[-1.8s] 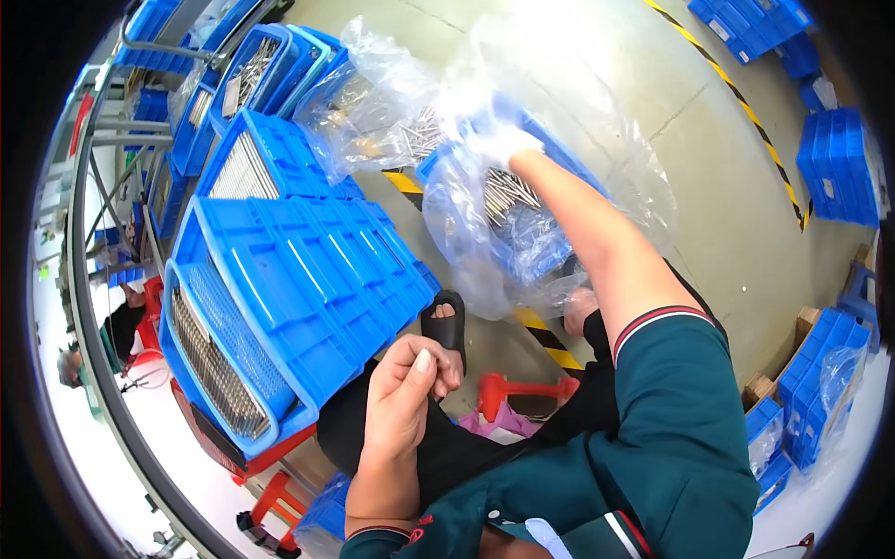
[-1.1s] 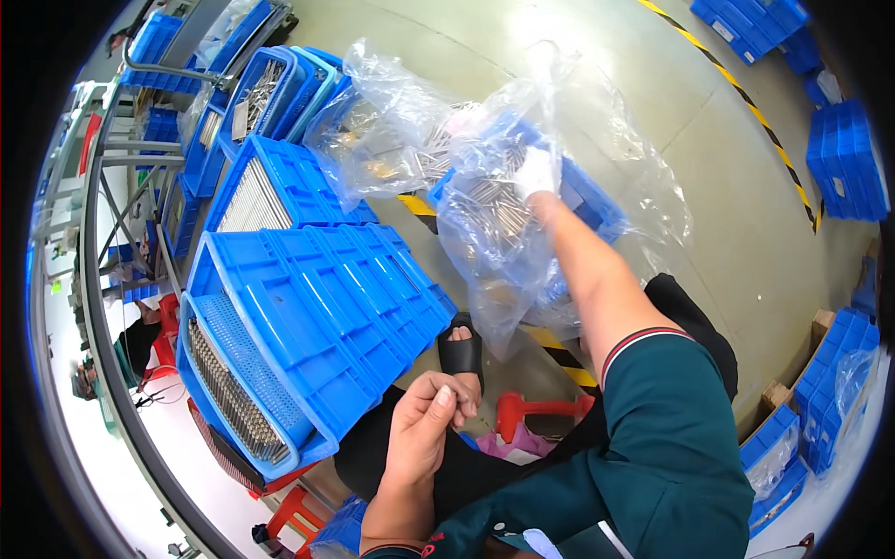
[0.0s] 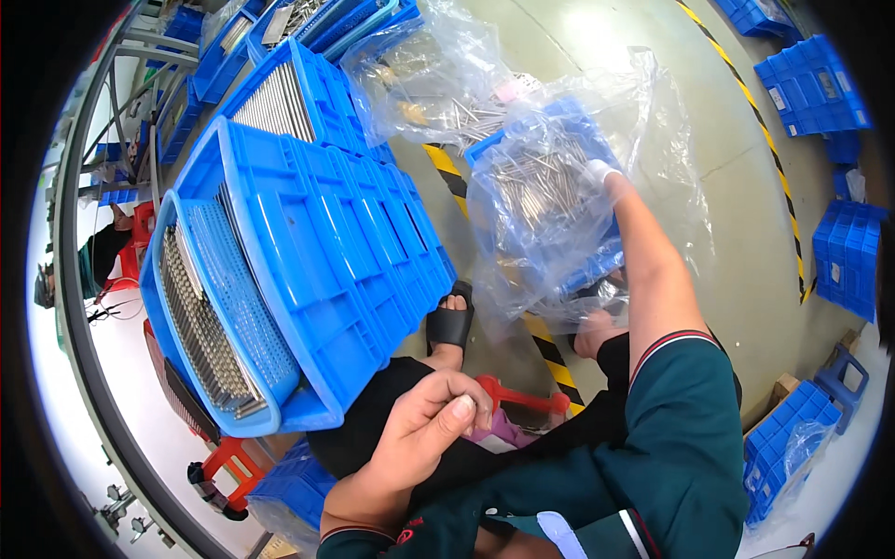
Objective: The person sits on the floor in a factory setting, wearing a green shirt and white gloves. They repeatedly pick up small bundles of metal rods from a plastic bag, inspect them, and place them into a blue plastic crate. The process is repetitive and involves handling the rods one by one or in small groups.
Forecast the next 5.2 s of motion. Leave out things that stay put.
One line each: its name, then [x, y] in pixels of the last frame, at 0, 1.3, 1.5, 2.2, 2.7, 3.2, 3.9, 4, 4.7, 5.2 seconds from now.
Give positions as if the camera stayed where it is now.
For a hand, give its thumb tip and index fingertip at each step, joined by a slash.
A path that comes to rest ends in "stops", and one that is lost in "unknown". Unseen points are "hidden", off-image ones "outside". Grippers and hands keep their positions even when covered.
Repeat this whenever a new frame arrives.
bundle of metal rods: hidden [618, 211] [643, 225] [477, 409] [476, 392] [461, 393] [463, 383] [463, 380] [474, 411] [479, 426]
left hand: [467, 401]/[483, 409] [443, 417]/[462, 423] [436, 404]/[457, 408] [399, 399]/[426, 403] [419, 404]/[432, 391] [400, 399]/[416, 386] [418, 387]/[426, 373] [418, 382]/[426, 369] [424, 399]/[432, 387] [398, 413]/[412, 398]
right hand: [584, 193]/[589, 192] [628, 228]/[631, 222] [645, 249]/[645, 253] [487, 437]/[508, 416] [484, 418]/[504, 385] [469, 424]/[492, 399] [470, 400]/[496, 379] [469, 400]/[496, 377] [477, 433]/[496, 426] [482, 442]/[502, 435]

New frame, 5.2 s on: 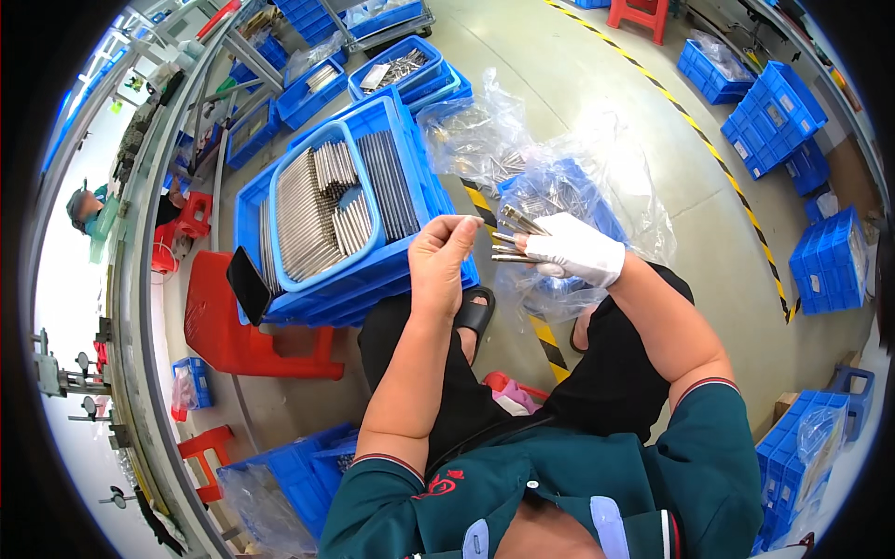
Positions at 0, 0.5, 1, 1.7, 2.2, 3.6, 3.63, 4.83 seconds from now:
bundle of metal rods: [513, 238] [507, 244] [508, 248] [508, 245] [508, 244] [507, 269] stops
left hand: [469, 220]/[476, 223] [490, 231]/[487, 234] [492, 234]/[491, 238] [484, 229]/[487, 231] [492, 235]/[492, 233] [484, 236]/[484, 240] stops
right hand: [515, 243]/[526, 261] [506, 250]/[524, 256] [506, 250]/[522, 266] [509, 252]/[519, 251] [506, 247]/[523, 260] [504, 267]/[528, 289] [503, 269]/[527, 291] [505, 271]/[529, 284]

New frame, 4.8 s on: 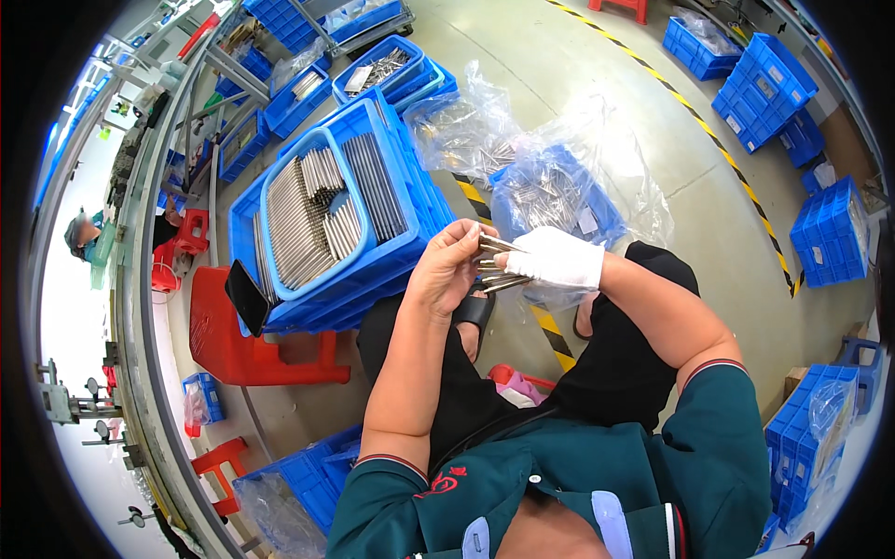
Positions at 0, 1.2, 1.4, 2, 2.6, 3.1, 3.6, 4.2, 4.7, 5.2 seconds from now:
bundle of metal rods: [499, 263] [520, 257] [511, 241] [511, 256] [511, 234] [497, 252] [482, 238] [505, 206] stops
left hand: [473, 229]/[480, 232] [435, 216]/[443, 221] [435, 208]/[453, 215] [477, 200]/[495, 213] [503, 212]/[521, 200] [477, 197]/[473, 204] [461, 191]/[463, 201] [458, 199]/[474, 214] [465, 206]/[483, 211] [472, 211]/[487, 209]
right hand: [497, 264]/[524, 276] [515, 258]/[541, 271] [514, 253]/[529, 268] [491, 258]/[497, 267] [495, 172]/[494, 180] [493, 240]/[493, 263] [486, 246]/[485, 261] [509, 207]/[513, 220] [509, 213]/[519, 211] [512, 211]/[518, 205]

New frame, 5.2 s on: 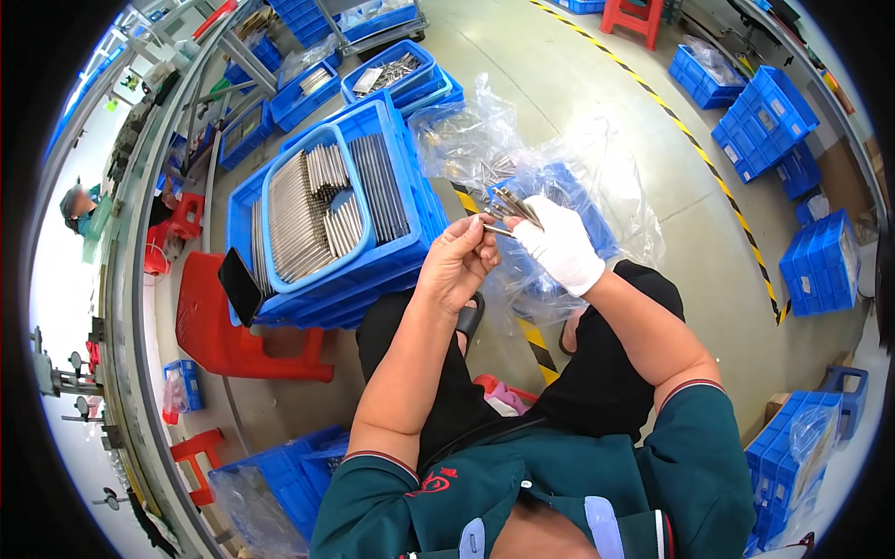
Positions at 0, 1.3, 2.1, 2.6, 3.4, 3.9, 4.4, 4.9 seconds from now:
bundle of metal rods: [512, 217] [512, 220] [511, 227] [500, 235] [505, 240] [502, 248] [502, 248] [499, 259]
left hand: [475, 219]/[489, 219] [467, 216]/[475, 221] [470, 223]/[473, 226] [485, 228]/[485, 232] [466, 219]/[472, 225] [475, 233]/[476, 237] stops
right hand: [513, 223]/[519, 217] [516, 227]/[524, 229] [511, 237]/[521, 238] [505, 243]/[519, 241] [506, 246]/[516, 254] [500, 247]/[514, 264] [502, 251]/[514, 266] [499, 254]/[517, 272]

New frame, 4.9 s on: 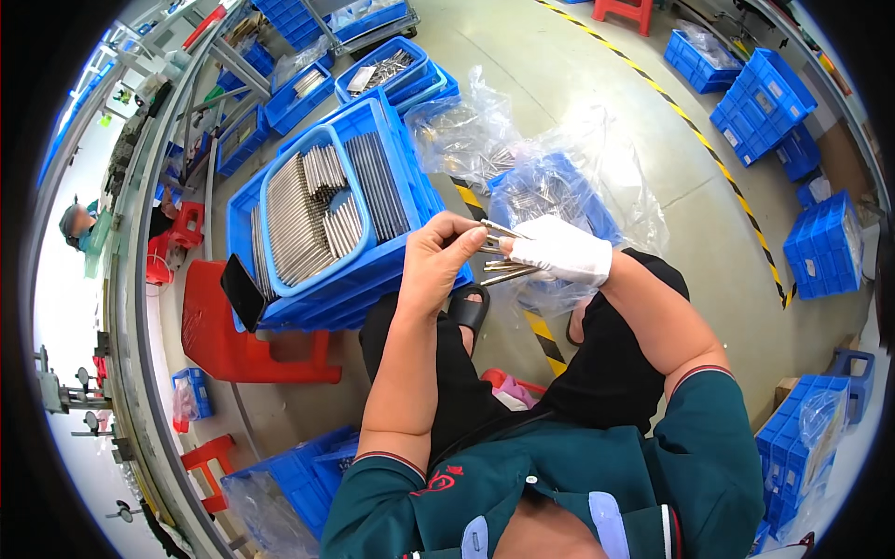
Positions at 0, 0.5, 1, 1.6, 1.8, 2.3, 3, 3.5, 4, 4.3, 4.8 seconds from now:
bundle of metal rods: [501, 253] [497, 254] [503, 266] [515, 205] [489, 217] [367, 189] [343, 144] [328, 158] [339, 149] [332, 159] [335, 156]
left hand: [481, 231]/[479, 231] [479, 233]/[475, 237] [485, 235]/[485, 235] [477, 221]/[481, 227] [493, 240]/[490, 247] [507, 263]/[496, 261] [514, 255]/[513, 248] [502, 256]/[505, 248] [501, 260]/[503, 249] [498, 254]/[501, 248] [507, 255]/[502, 249]
right hand: [500, 247]/[520, 265] [496, 252]/[515, 261] [499, 263]/[525, 275] [523, 221]/[526, 233] [494, 231]/[505, 231] [377, 207]/[390, 199] [339, 144]/[347, 143] [321, 148]/[331, 144] [331, 137]/[334, 133] [324, 144]/[327, 143] [316, 147]/[316, 142]

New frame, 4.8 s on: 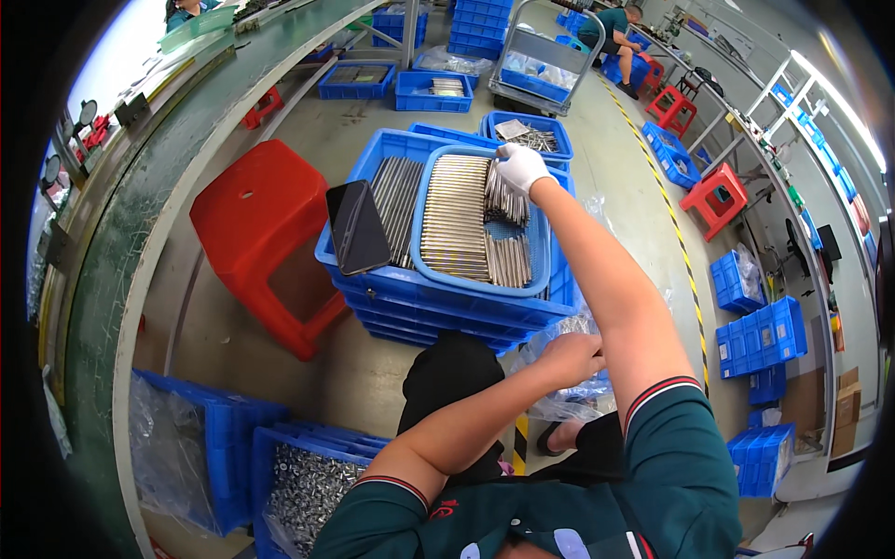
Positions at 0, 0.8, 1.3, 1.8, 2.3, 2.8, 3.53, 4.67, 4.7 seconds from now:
left hand: [605, 361]/[594, 354] [606, 363]/[592, 359] [605, 364]/[592, 360] [604, 370]/[593, 364] [601, 365]/[589, 363] [589, 371]/[584, 372] [600, 375]/[596, 371] [607, 375]/[603, 372] [609, 374]/[604, 372]
right hand: [496, 167]/[493, 162] [494, 227]/[497, 224] [491, 220]/[487, 217] [615, 230]/[612, 227] [595, 364]/[591, 366] [579, 355]/[577, 355] [553, 314]/[551, 315] [586, 369]/[585, 369] [592, 371]/[591, 372]

